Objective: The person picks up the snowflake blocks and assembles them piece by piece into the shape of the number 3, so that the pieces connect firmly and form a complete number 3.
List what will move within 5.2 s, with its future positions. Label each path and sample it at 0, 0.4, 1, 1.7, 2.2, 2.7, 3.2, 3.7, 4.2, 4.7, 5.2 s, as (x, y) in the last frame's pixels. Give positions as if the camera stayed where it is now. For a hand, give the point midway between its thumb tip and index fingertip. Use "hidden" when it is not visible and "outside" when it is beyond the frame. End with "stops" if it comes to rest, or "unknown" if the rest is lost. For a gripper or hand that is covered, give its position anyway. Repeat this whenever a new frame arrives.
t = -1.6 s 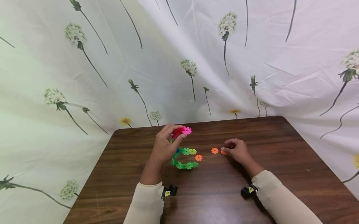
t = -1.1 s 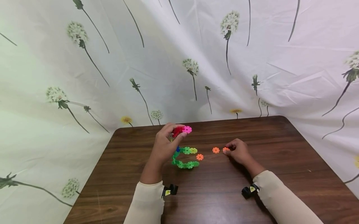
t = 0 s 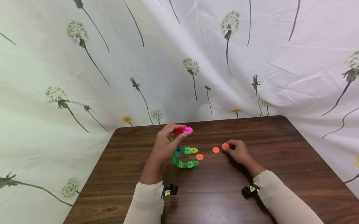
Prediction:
orange snowflake block: (225, 146) (222, 142) (211, 136) (201, 130) (199, 130) (199, 131) (199, 130) (195, 131) (193, 131) (190, 129) (187, 131)
right hand: (216, 148) (213, 142) (203, 138) (194, 133) (191, 133) (191, 135) (190, 134) (187, 135) (189, 136) (191, 143) (191, 148)

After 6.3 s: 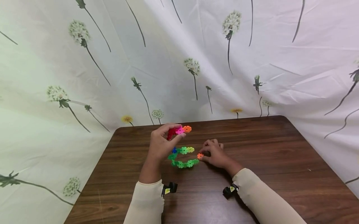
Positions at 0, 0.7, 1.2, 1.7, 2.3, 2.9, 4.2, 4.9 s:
orange snowflake block: (200, 156) (200, 155) (200, 150) (201, 147) (198, 144) (197, 138) (194, 133) (195, 132)
right hand: (192, 156) (192, 153) (192, 149) (192, 148) (189, 144) (189, 138) (187, 133) (186, 131)

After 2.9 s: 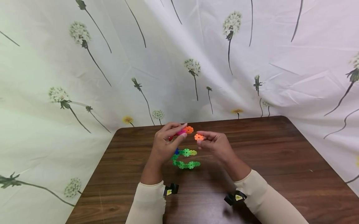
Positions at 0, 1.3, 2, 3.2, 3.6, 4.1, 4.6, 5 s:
left hand: (179, 130) (180, 130) (181, 130) (182, 131) (182, 132) (180, 131) (187, 130) (188, 132)
right hand: (190, 137) (188, 132) (187, 130) (189, 131) (188, 131) (187, 131) (189, 128) (191, 130)

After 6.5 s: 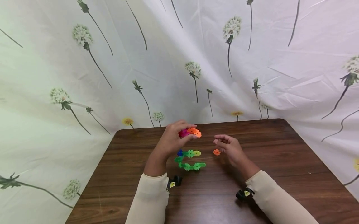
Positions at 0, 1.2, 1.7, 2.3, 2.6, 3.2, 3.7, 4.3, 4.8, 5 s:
orange snowflake block: (217, 152) (216, 152) (217, 152) (216, 149) (212, 143) (210, 141) (208, 137) stops
right hand: (208, 139) (208, 149) (208, 152) (206, 151) (203, 145) (202, 142) (200, 139) (198, 138) (199, 137) (201, 134)

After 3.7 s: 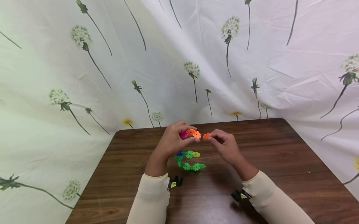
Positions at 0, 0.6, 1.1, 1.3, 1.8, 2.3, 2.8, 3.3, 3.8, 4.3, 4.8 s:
multicolored snowflake block assembly: (182, 154) (183, 153) (185, 153) (184, 153) (185, 153) (188, 152) (189, 152) (195, 149) (200, 140) (203, 140) (206, 139)
orange snowflake block: (191, 132) (193, 131) (196, 131) (194, 131) (194, 133) (192, 137) (191, 139) (190, 136) (193, 125) (189, 121) (188, 120)
orange snowflake block: (197, 134) (199, 134) (201, 134) (201, 134) (201, 136) (196, 141) (194, 144) (192, 142) (193, 132) (189, 128) (186, 127)
orange snowflake block: (206, 136) (206, 135) (207, 134) (206, 135) (207, 140) (204, 146) (201, 150) (196, 152) (194, 140) (189, 136) (185, 133)
left hand: (191, 136) (192, 135) (194, 135) (193, 135) (194, 135) (188, 132) (186, 134) (168, 120) (176, 132) (190, 143) (187, 143)
right hand: (199, 139) (197, 138) (198, 136) (200, 134) (191, 141) (180, 145) (182, 150) (185, 140) (193, 135) (198, 134) (202, 137)

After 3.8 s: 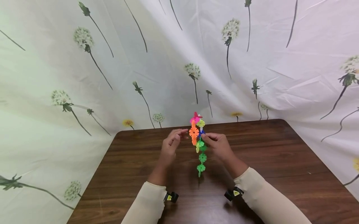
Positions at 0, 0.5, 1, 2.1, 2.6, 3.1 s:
multicolored snowflake block assembly: (200, 141) (204, 140) (206, 140) (211, 150) (212, 154) (212, 157)
orange snowflake block: (194, 126) (190, 122) (188, 121) (195, 128) (199, 135) (201, 141)
orange snowflake block: (194, 133) (190, 129) (187, 127) (193, 133) (196, 138) (199, 143)
orange snowflake block: (195, 141) (190, 137) (185, 134) (191, 138) (194, 142) (196, 146)
left hand: (176, 133) (190, 144) (188, 144) (191, 149) (193, 153) (194, 154)
right hand: (194, 136) (198, 134) (202, 138) (207, 146) (210, 151) (208, 152)

